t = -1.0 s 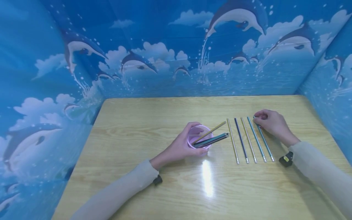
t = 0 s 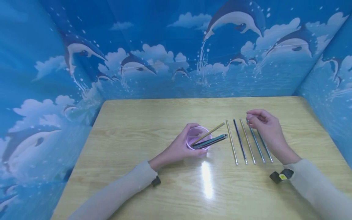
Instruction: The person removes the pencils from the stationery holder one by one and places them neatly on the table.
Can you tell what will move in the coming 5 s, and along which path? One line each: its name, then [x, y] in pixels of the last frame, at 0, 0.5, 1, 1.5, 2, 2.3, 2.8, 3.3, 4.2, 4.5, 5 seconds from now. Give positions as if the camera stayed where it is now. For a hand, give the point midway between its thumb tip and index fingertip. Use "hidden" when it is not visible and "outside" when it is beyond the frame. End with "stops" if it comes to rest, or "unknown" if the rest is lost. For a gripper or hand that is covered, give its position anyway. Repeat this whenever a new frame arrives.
gold pencil: [208, 134] [208, 134] [209, 133] [209, 131] [224, 120] [239, 113] [257, 115] [269, 123] [275, 136] [271, 138] [270, 140]
right hand: [248, 115] [232, 120] [221, 126] [221, 122] [242, 108] [259, 100] [273, 96] [279, 98] [265, 112] [262, 116] [260, 119]

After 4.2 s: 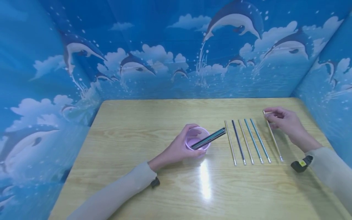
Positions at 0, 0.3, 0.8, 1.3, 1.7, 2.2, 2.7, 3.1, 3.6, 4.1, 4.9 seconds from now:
gold pencil: [273, 136] [269, 138] [268, 140] stops
dark navy pencil: hidden hidden hidden hidden hidden hidden hidden hidden [209, 141] [210, 141] [215, 136]
right hand: [263, 113] [260, 117] [258, 119] [258, 119] [259, 120] [259, 120] [260, 116] [251, 119] [234, 132] [221, 138] [230, 127]

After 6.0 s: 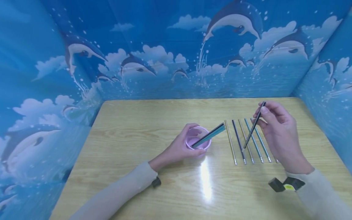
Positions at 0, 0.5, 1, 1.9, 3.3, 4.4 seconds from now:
dark navy pencil: [254, 126] [262, 128] [276, 133] [283, 139] [277, 139] [279, 143]
right hand: [262, 108] [271, 111] [282, 110] [277, 116] [266, 120] [267, 115]

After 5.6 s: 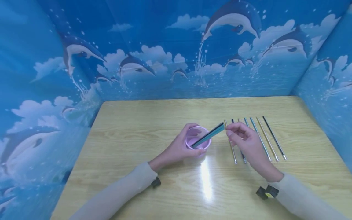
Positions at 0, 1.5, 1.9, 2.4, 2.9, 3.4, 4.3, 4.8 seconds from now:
teal pencil: [210, 137] [231, 129] [251, 122] [263, 128] [274, 130] [286, 135] [282, 138] [283, 137]
right hand: [227, 131] [244, 123] [265, 114] [276, 111] [286, 110] [285, 112] [272, 118] [273, 118]

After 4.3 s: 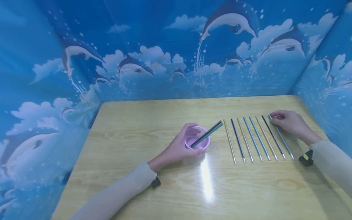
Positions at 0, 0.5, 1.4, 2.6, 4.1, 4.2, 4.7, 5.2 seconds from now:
teal pencil: [209, 134] [209, 134] [209, 134] [209, 134] [215, 134] [219, 131] [241, 125] [262, 127]
right hand: [271, 117] [272, 118] [272, 113] [234, 123] [226, 129] [229, 127] [254, 118] [270, 115]

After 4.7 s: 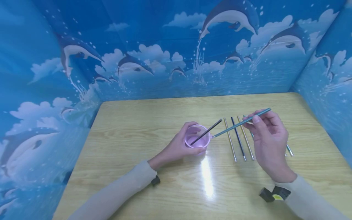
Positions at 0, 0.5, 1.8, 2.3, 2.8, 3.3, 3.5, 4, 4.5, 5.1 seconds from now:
teal pencil: [241, 123] [262, 125] [291, 129] [292, 133] [288, 133] stops
right hand: [254, 116] [270, 113] [286, 109] [285, 113] [280, 116] [280, 117] [280, 117] [281, 115] [277, 115] [251, 127]

